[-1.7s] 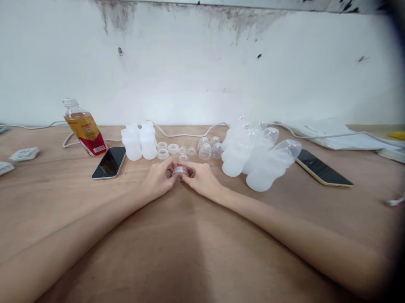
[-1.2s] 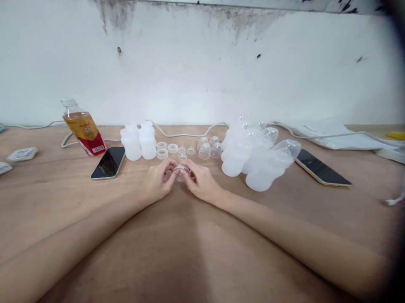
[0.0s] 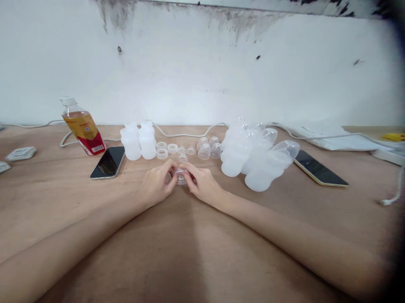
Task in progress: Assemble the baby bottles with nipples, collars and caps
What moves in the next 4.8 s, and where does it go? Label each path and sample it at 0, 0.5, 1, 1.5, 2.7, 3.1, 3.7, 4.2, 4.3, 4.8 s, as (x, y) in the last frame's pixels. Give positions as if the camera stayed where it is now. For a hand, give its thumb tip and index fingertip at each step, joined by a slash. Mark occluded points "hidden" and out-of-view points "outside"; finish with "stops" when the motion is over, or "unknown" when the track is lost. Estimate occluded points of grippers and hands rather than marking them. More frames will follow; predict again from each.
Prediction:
clear collar with nipple: (181, 175) (181, 175) (181, 173) (180, 167) (190, 159) (192, 157) (191, 158) (187, 165) (187, 168) (187, 164)
frosted baby bottle body: (148, 145) (148, 145) (148, 145) (148, 145) (166, 166) (165, 163) (165, 165) stops
left hand: (177, 174)/(177, 173) (178, 178)/(178, 174) (179, 175)/(178, 172) (174, 171)/(173, 155) (167, 177)/(167, 168) (167, 176)/(164, 165) (166, 176)/(165, 166) (166, 177)/(168, 168) (167, 179)/(169, 167) (166, 176)/(168, 164)
right hand: (184, 174)/(178, 172) (186, 175)/(178, 171) (185, 175)/(177, 170) (182, 172)/(187, 153) (190, 164)/(192, 154) (191, 164)/(195, 153) (189, 167)/(191, 153) (185, 175)/(182, 158) (184, 175)/(183, 163) (188, 171)/(186, 152)

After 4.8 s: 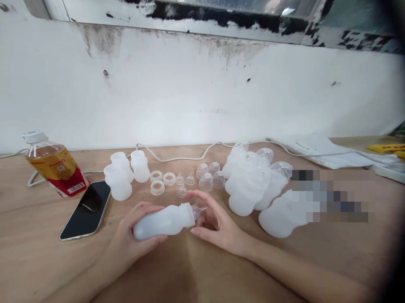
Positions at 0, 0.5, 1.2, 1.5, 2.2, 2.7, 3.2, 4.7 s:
clear collar with nipple: (190, 215) (190, 218) (191, 217) (193, 219) (177, 197) (180, 198) (174, 193) (179, 218)
frosted baby bottle body: (160, 223) (160, 227) (162, 228) (164, 234) (152, 216) (154, 217) (147, 215) (149, 237)
clear dome cap: (219, 180) (219, 180) (219, 180) (219, 180) hidden hidden (212, 186) (193, 214)
left hand: (164, 233)/(165, 212) (165, 236)/(167, 213) (166, 235)/(163, 213) (165, 240)/(164, 218) (158, 220)/(150, 202) (158, 221)/(152, 203) (153, 215)/(147, 202) (154, 236)/(153, 219)
right hand: (193, 227)/(187, 196) (192, 229)/(185, 204) (194, 235)/(184, 207) (188, 223)/(193, 224) (197, 188)/(204, 170) (197, 191)/(203, 170) (221, 195)/(208, 187) (198, 225)/(193, 203)

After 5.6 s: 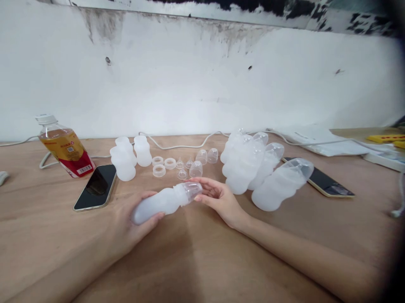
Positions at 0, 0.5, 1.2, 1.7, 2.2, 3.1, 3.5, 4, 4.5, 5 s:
clear collar with nipple: (182, 194) (183, 196) (226, 132) (223, 139) stops
frosted baby bottle body: (156, 206) (158, 206) (218, 147) (218, 156) stops
clear dome cap: (192, 190) (192, 192) (230, 124) (225, 133) stops
left hand: (159, 212)/(156, 196) (161, 210)/(158, 197) (155, 204)/(157, 188) (156, 203)/(158, 191) (157, 204)/(159, 191) (158, 203)/(160, 191) (157, 204)/(159, 192) (157, 205)/(159, 192) (158, 203)/(160, 191) (161, 236)/(168, 197)
right hand: (194, 199)/(190, 180) (193, 203)/(188, 184) (223, 131)/(221, 122) (221, 139)/(221, 134) (216, 173)/(209, 162) (241, 139)/(241, 137) (238, 140)/(237, 139) (236, 143)/(238, 139) (233, 142)/(235, 134) (183, 237)/(172, 206)

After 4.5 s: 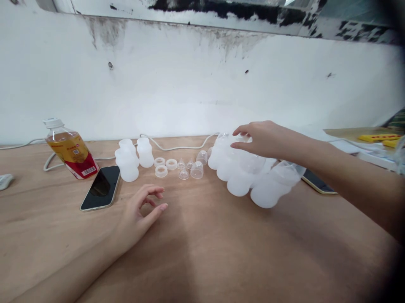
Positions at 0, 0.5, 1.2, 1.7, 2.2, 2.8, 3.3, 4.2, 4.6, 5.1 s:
translucent collar ring: (161, 171) (161, 171) (161, 171) (161, 171) (166, 181) (160, 179) (162, 182) (170, 190) (173, 192) (175, 193)
clear silicone nipple: (184, 174) (184, 174) (184, 174) (184, 174) (184, 174) (178, 195) (179, 188) (174, 186) (173, 190) (176, 195)
left hand: (163, 202)/(164, 191) (166, 233)/(172, 197) unknown
right hand: (232, 143)/(234, 136) (187, 234)/(176, 205) (188, 232)/(175, 206) (189, 218)/(178, 200) (186, 175)/(183, 170) (181, 191)/(179, 188) (181, 192)/(175, 185) (185, 195)/(167, 186) (177, 191)/(172, 181) (176, 191)/(175, 192)

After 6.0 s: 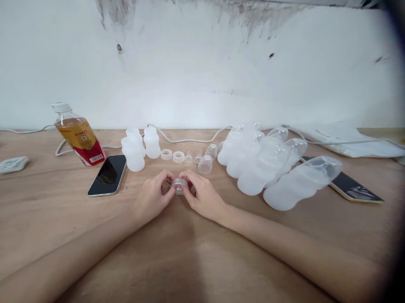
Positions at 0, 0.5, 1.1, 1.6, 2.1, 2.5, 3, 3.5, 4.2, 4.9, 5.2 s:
translucent collar ring: (180, 186) (180, 183) (179, 186) (179, 186) (180, 184) (179, 185) (178, 183) (179, 177) (186, 173) (192, 178) (193, 180)
clear silicone nipple: (180, 188) (180, 182) (179, 181) (179, 180) (180, 179) (180, 180) (179, 180) (181, 174) (188, 169) (200, 174) (202, 178)
frosted baby bottle body: (134, 155) (134, 155) (134, 155) (134, 155) (134, 155) (134, 155) (134, 155) (133, 154) (165, 175) (169, 187) (170, 187)
left hand: (175, 185)/(174, 184) (176, 187)/(173, 185) (173, 188)/(172, 187) (174, 189)/(173, 185) (174, 187)/(175, 184) (175, 187)/(176, 186) (174, 183)/(174, 179) (142, 156)/(126, 146) (173, 183)/(166, 163) (175, 194)/(177, 176) (175, 196)/(177, 177)
right hand: (185, 186)/(179, 184) (185, 185)/(178, 180) (185, 189)/(179, 182) (183, 190)/(179, 178) (183, 188)/(180, 179) (183, 187)/(180, 180) (181, 181)/(172, 174) (183, 177)/(177, 169) (193, 167)/(188, 164) (195, 188)/(198, 173) (193, 193)/(189, 172)

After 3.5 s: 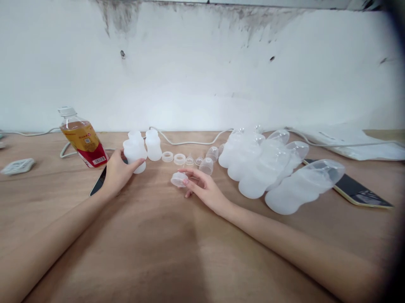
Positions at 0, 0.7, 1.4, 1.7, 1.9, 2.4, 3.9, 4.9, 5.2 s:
translucent collar ring: (179, 179) (187, 176) (192, 180) (193, 183) (194, 187) (194, 186) (193, 184) (195, 188) (169, 153)
clear silicone nipple: (182, 177) (188, 172) (200, 176) (202, 181) (203, 185) (202, 184) (201, 183) (180, 154) (175, 147)
frosted baby bottle body: (135, 157) (166, 177) (170, 189) (171, 190) (174, 193) (172, 192) (174, 191) (178, 189) (155, 167)
left hand: (144, 158)/(128, 148) (174, 186)/(167, 165) (175, 196)/(177, 178) (175, 198)/(178, 180) (176, 202)/(178, 180) (175, 201)/(178, 179) (177, 201)/(181, 179) (175, 197)/(182, 183) (163, 174)/(153, 160)
right hand: (184, 180)/(178, 172) (193, 170)/(188, 167) (195, 191)/(198, 175) (193, 196)/(189, 175) (190, 188)/(194, 184) (192, 197)/(192, 179) (190, 186)/(191, 187) (188, 169)/(197, 199) (200, 131)/(203, 134)

